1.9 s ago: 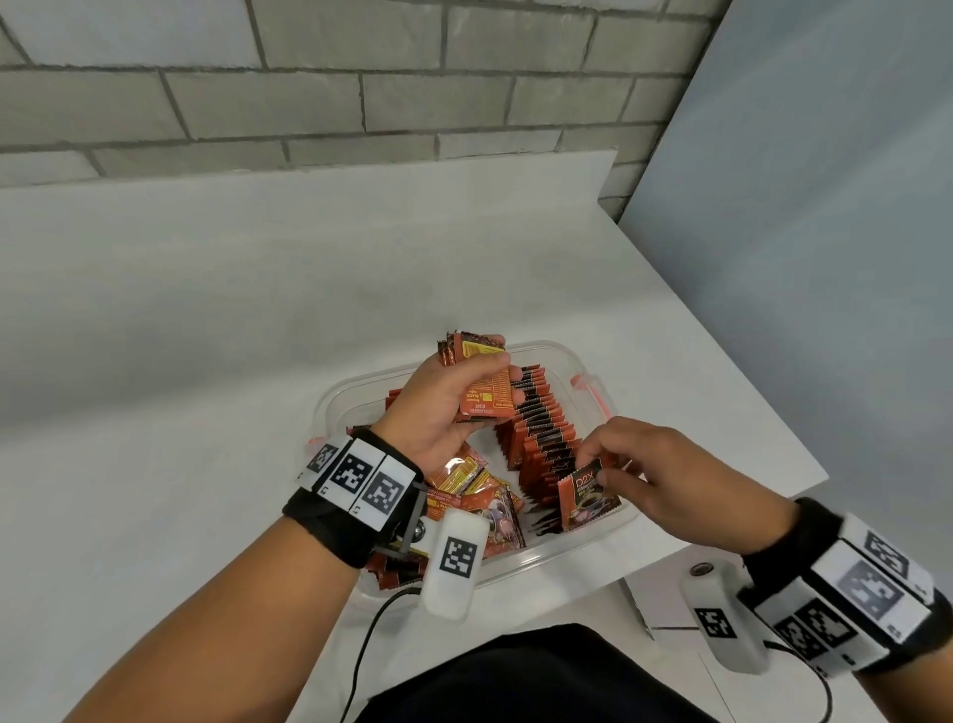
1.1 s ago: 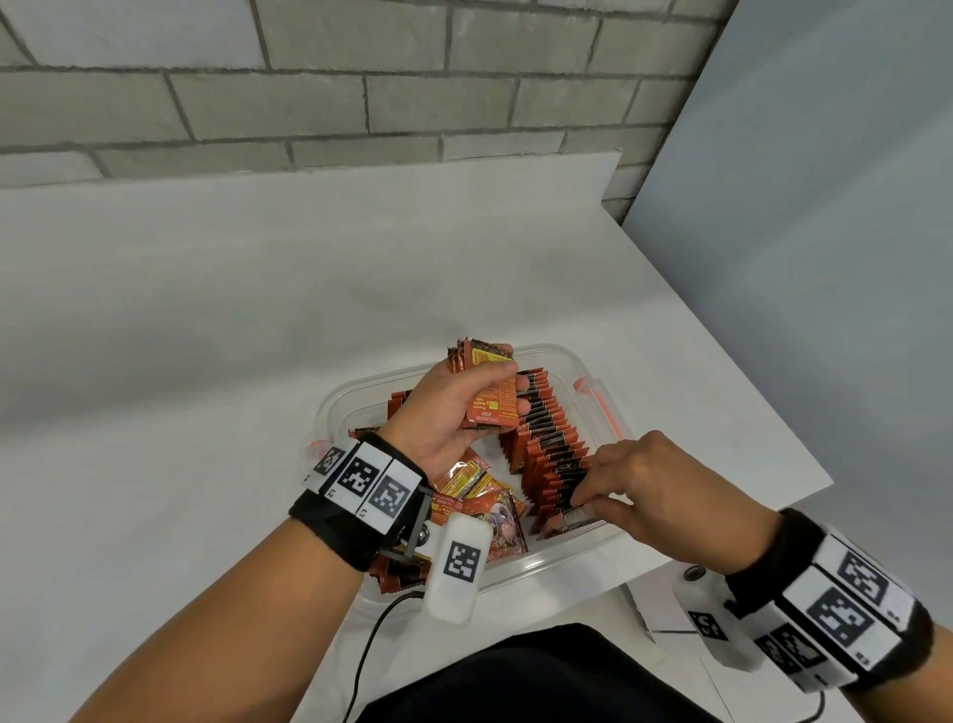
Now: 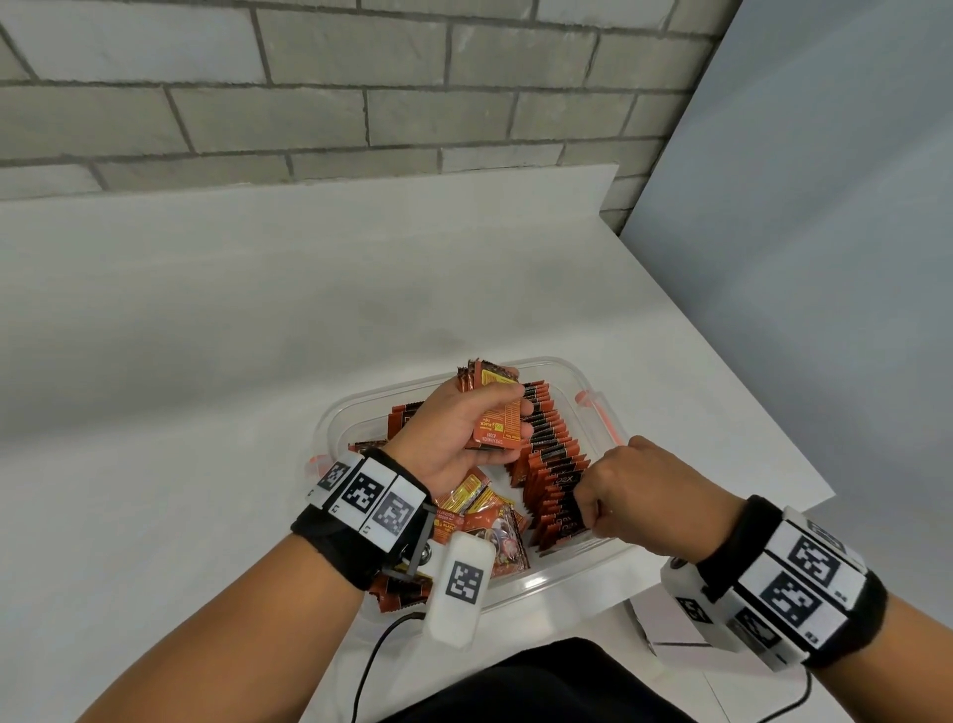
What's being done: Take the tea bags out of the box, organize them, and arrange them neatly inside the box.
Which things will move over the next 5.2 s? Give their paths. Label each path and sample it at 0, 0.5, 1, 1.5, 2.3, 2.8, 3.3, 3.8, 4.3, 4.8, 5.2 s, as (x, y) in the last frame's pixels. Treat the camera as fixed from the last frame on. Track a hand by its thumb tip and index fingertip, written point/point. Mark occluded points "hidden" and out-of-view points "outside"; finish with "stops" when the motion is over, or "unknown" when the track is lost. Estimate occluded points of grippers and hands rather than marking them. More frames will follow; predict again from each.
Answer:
orange and black sachet: hidden hidden hidden hidden hidden hidden (533, 382) (542, 434) (588, 521) (573, 539) (565, 543)
left hand: (527, 387)/(529, 384) (530, 399)/(529, 400) (532, 397)/(533, 406) (535, 399)/(537, 410) (525, 395)/(528, 405) (520, 387)/(528, 397) (514, 358)/(524, 368) (545, 417)/(552, 385) (528, 385)/(535, 381) stops
right hand: (582, 510)/(576, 517) (593, 474)/(568, 474) (587, 475)/(560, 467) (574, 449)/(562, 432) (563, 435)/(565, 414) (538, 416)/(543, 363) (541, 393)/(558, 385) (548, 408)/(534, 354) (596, 503)/(583, 505) (586, 523)/(561, 528) (593, 514)/(580, 527)

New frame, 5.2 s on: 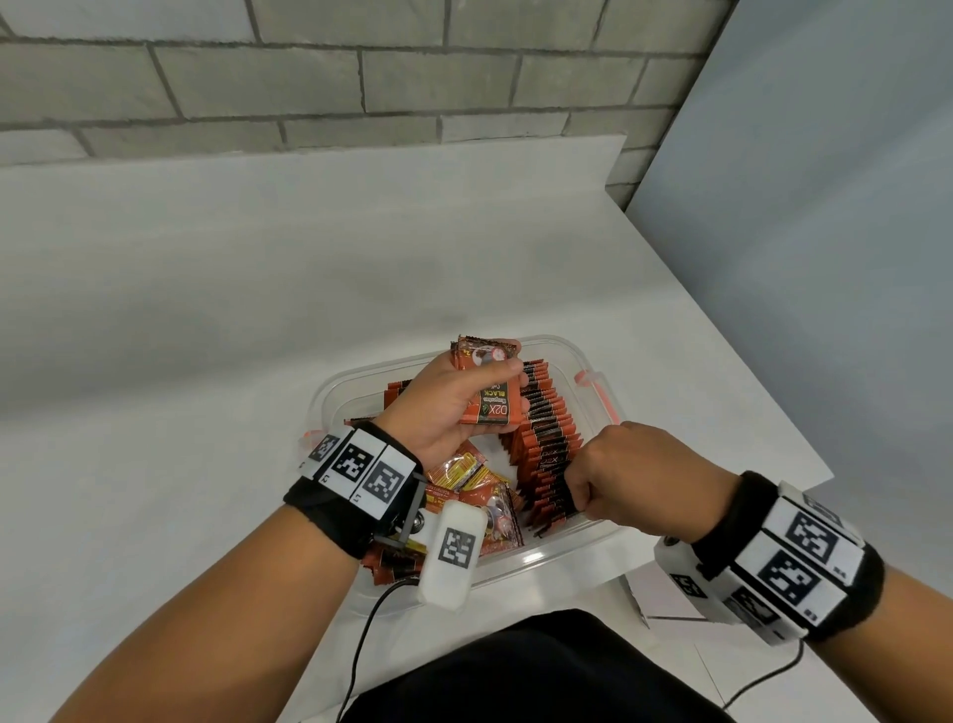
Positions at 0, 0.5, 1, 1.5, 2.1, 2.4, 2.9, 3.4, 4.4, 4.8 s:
stack of orange sachets: (490, 383) (489, 383) (484, 398) (501, 415) (501, 415) (502, 410) (500, 406) (499, 403) (285, 413) (286, 416)
small bunch of orange sachets: hidden hidden hidden hidden hidden hidden hidden hidden (435, 455) (417, 465)
left hand: (524, 365)/(528, 361) (526, 366)/(528, 364) (512, 378)/(519, 376) (516, 411)/(522, 406) (515, 402)/(526, 399) (514, 389)/(519, 385) (510, 389)/(516, 386) (510, 389)/(514, 384) (331, 403)/(329, 383) (331, 399)/(330, 382)
right hand: (587, 492)/(574, 505) (587, 494)/(579, 504) (584, 441)/(572, 408) (571, 449)/(581, 406) (569, 417)/(574, 393) (570, 402)/(573, 385) (565, 394)/(571, 376) (556, 398)/(565, 374) (397, 387)/(436, 415) (373, 407)/(394, 448)

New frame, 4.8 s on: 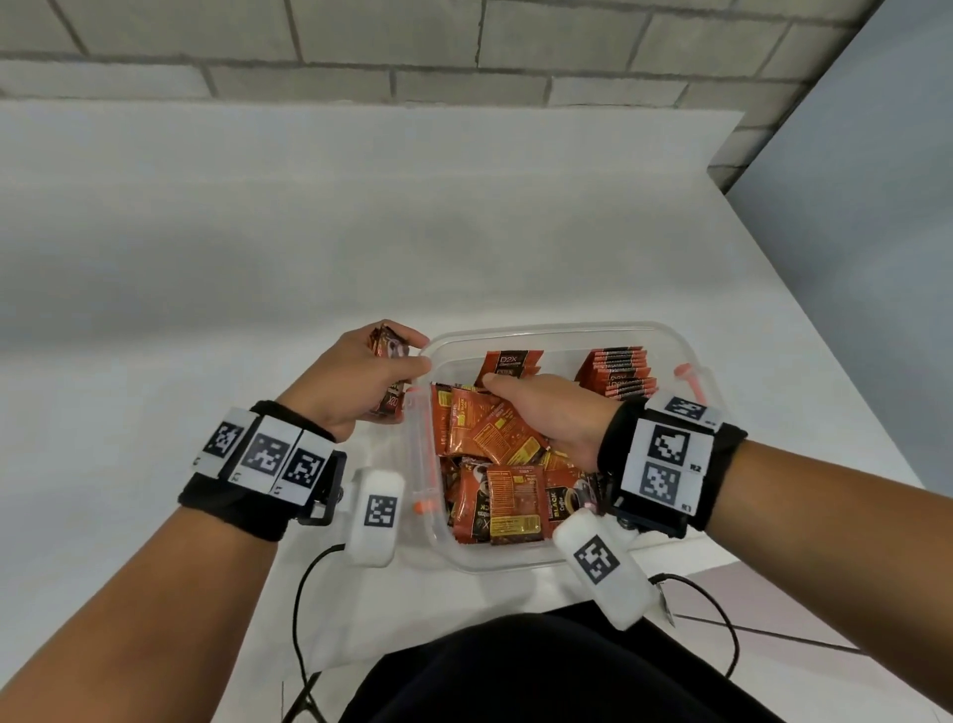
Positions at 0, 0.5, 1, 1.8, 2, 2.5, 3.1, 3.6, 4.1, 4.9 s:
stack of orange sachets: (390, 370) (390, 372) (390, 374) (384, 333) (451, 324) (457, 343) (415, 359) stops
small bunch of orange sachets: (506, 434) (495, 433) (483, 441) (519, 365) (537, 338) (481, 370) (444, 371) stops
orange sachet with yellow label: (515, 504) (515, 504) (515, 504) (515, 504) (515, 504) (515, 504) (515, 504) (520, 503) (531, 457) (476, 468)
left hand: (434, 359)/(434, 342) (434, 358)/(432, 342) (431, 358)/(432, 342) (446, 312)/(433, 291) (516, 310)/(519, 285) (475, 363)/(501, 301) (428, 357)/(439, 343) (433, 359)/(437, 343) (429, 365)/(438, 341) (438, 360)/(440, 341)
right hand: (473, 371)/(481, 414) (503, 450)/(507, 383) (489, 455)/(489, 397) (526, 365)/(527, 358) (537, 342)/(530, 324) (535, 306)/(542, 274) (551, 491)/(545, 455) (532, 494)/(512, 454) (537, 455)/(519, 417) (493, 470)/(488, 449)

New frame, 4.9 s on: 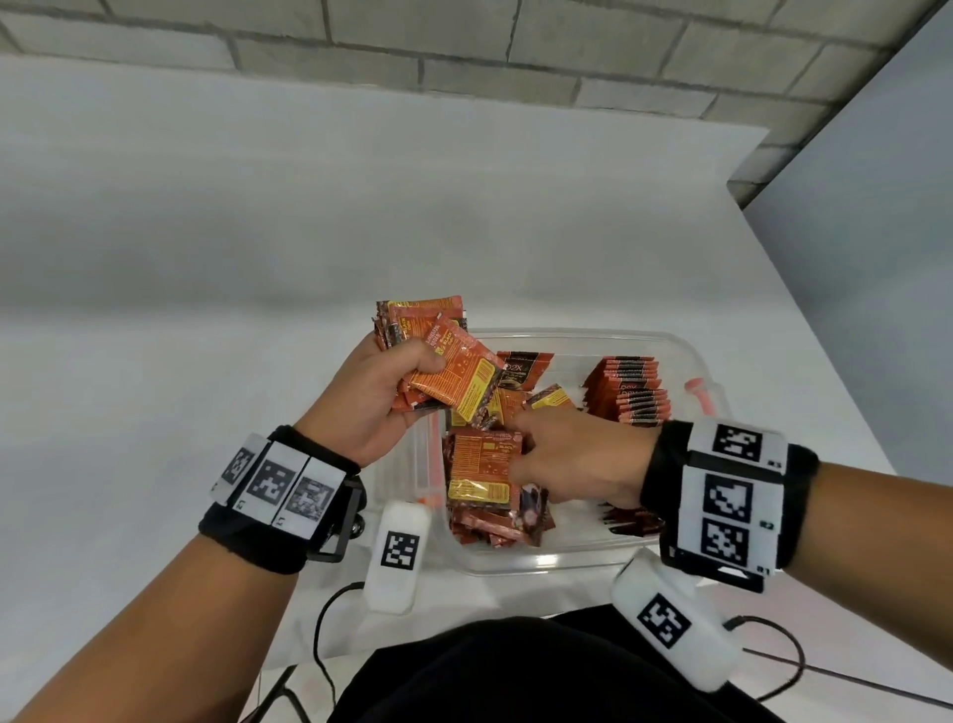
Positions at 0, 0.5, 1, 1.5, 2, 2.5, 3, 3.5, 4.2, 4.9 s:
stack of orange sachets: (430, 355) (429, 355) (428, 355) (430, 355) (428, 355) (424, 354) (425, 355) (424, 355) (449, 348) (553, 352)
small bunch of orange sachets: (457, 370) (457, 368) (455, 368) (458, 370) (456, 369) (456, 368) (455, 368) (454, 369) (475, 366) (658, 312)
left hand: (453, 356)/(456, 337) (443, 357)/(453, 337) (444, 357)/(457, 334) (441, 357)/(454, 334) (438, 356)/(450, 334) (436, 355)/(451, 332) (437, 355)/(449, 334) (436, 356)/(450, 333) (457, 350)/(473, 325) (576, 355)/(602, 335)
right hand: (499, 472)/(493, 449) (534, 438)/(512, 412) (545, 430)/(530, 438) (541, 437)/(537, 445) (546, 410)/(537, 430) (510, 408)/(494, 411) (540, 416)/(535, 400) (534, 433)/(533, 402) (540, 345)/(539, 357) (660, 321)/(671, 305)

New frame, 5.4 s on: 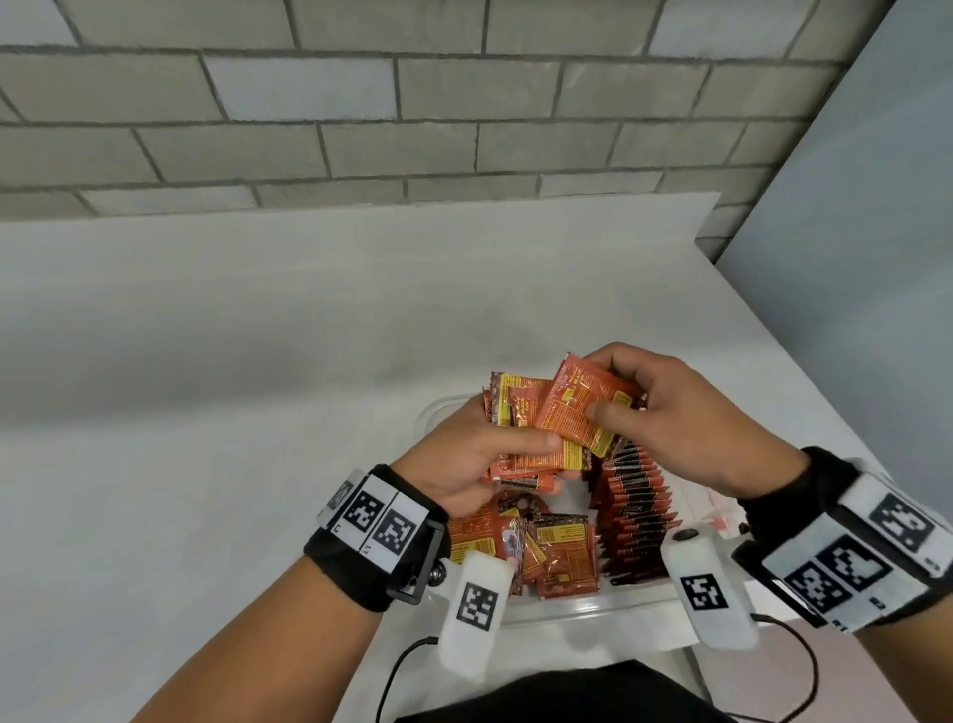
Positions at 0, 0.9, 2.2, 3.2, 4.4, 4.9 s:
stack of orange sachets: (533, 429) (514, 399) (539, 423) (549, 393) (561, 409) (534, 409)
small bunch of orange sachets: (587, 404) (588, 396) (591, 374) (551, 392) hidden hidden
left hand: (560, 441)/(576, 416) (562, 422)/(558, 374) (564, 385)/(575, 386) (574, 383)/(592, 366) (561, 389)/(585, 369) (549, 370)/(554, 348)
right hand: (579, 403)/(566, 384) (586, 392)/(576, 388) (592, 372)/(580, 361) (557, 386)/(556, 337) (562, 406)/(552, 337) (574, 405)/(588, 391)

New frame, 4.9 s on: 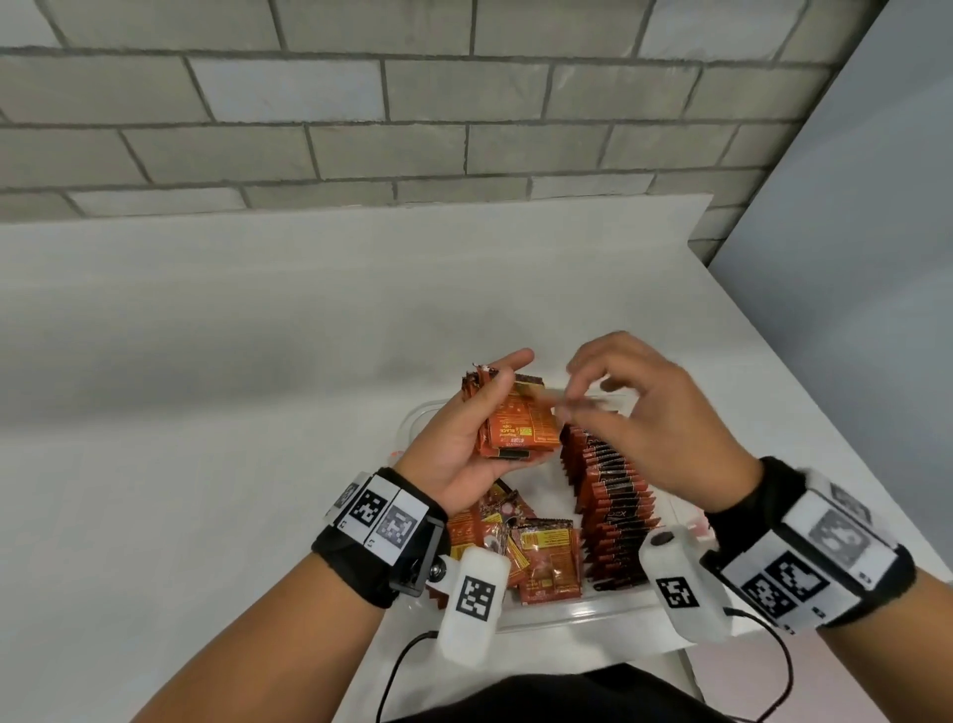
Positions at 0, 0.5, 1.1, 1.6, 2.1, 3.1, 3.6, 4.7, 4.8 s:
stack of orange sachets: (514, 416) (500, 410) (496, 408) (482, 396) (415, 367) (422, 365) (499, 393) (488, 401) (485, 399)
orange and black sachet: (554, 398) (536, 408) (549, 404) (537, 391) (537, 430) (526, 433) (519, 442) hidden hidden
orange and black sachet: hidden hidden hidden hidden hidden hidden (509, 394) (524, 411) (520, 407)
left hand: (526, 377)/(536, 354) (546, 411)/(541, 361) (547, 404)/(548, 362) (543, 405)/(532, 352) (432, 346)/(424, 320) (431, 347)/(430, 328) (523, 388)/(525, 342) (524, 422)/(536, 355) (528, 409)/(526, 349)
right hand: (553, 412)/(566, 399) (555, 426)/(559, 391) (574, 370)/(547, 361) (565, 378)/(562, 366) (546, 410)/(538, 414) (545, 397)/(557, 409) (520, 378)/(507, 332) (544, 389)/(537, 375) (545, 390)/(547, 379)

